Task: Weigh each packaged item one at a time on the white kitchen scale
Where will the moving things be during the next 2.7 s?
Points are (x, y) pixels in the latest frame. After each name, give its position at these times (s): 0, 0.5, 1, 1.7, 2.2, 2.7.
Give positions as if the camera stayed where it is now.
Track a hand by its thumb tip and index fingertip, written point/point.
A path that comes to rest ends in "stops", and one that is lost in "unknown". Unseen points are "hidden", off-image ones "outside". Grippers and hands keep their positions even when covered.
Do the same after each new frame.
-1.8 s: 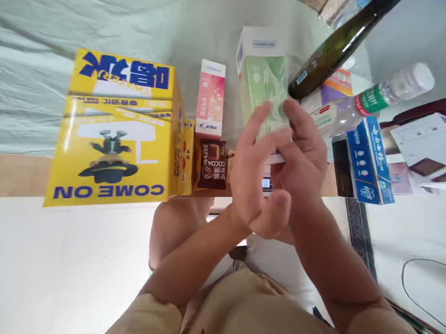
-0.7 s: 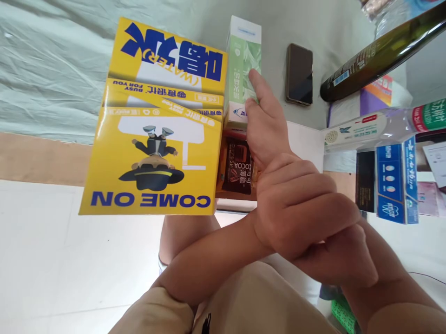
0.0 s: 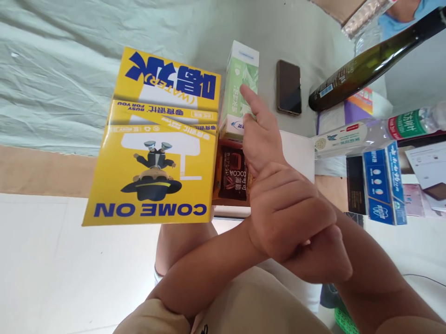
blue toothpaste box: (385, 184) (385, 184) (385, 184) (382, 171) (394, 197) (352, 185)
left hand: (316, 216)/(298, 235) (314, 218)/(305, 238) (338, 233)/(336, 246) (378, 231)/(377, 243) (371, 231)/(369, 243) (374, 230)/(353, 198)
right hand: (246, 117)/(235, 90) (244, 115)/(232, 93) (376, 205)/(382, 196) (376, 205)/(405, 199) (385, 239)/(417, 234) (341, 217)/(361, 210)

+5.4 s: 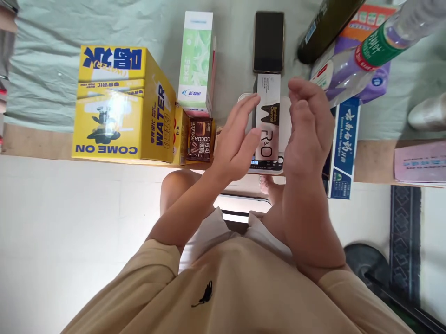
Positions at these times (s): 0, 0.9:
left hand: (259, 134)/(266, 100) (249, 149)/(266, 96)
right hand: (300, 103)/(290, 84) (299, 110)/(285, 101)

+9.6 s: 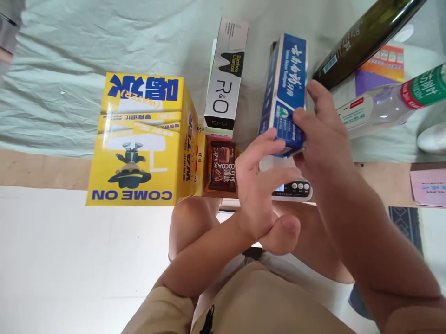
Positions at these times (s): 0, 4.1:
blue toothpaste box: (286, 93) (249, 97)
left hand: (291, 226)/(294, 175) (335, 195)/(326, 210)
right hand: (287, 107)/(301, 79) (345, 194)/(355, 183)

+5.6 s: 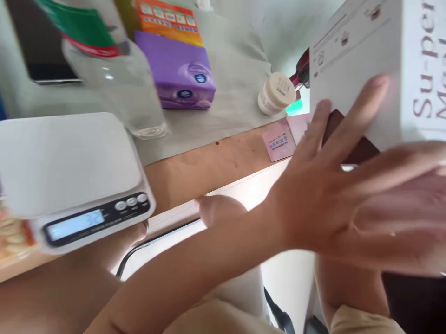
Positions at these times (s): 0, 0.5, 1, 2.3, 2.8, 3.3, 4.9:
white Su-per Meal box: (383, 79) (183, 137) outside outside (0, 132) (0, 139) hidden

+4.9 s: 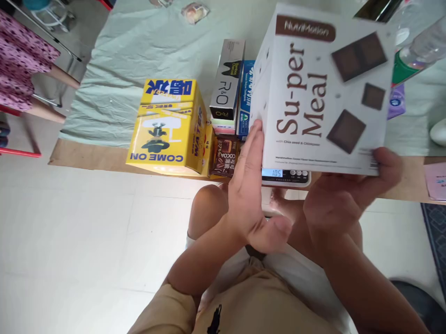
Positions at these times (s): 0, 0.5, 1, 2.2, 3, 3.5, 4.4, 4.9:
white Su-per Meal box: (328, 91) (237, 92) (122, 94) hidden (195, 100) stops
pink cartoon girl box: (436, 180) hidden hidden outside (436, 122) (311, 122) stops

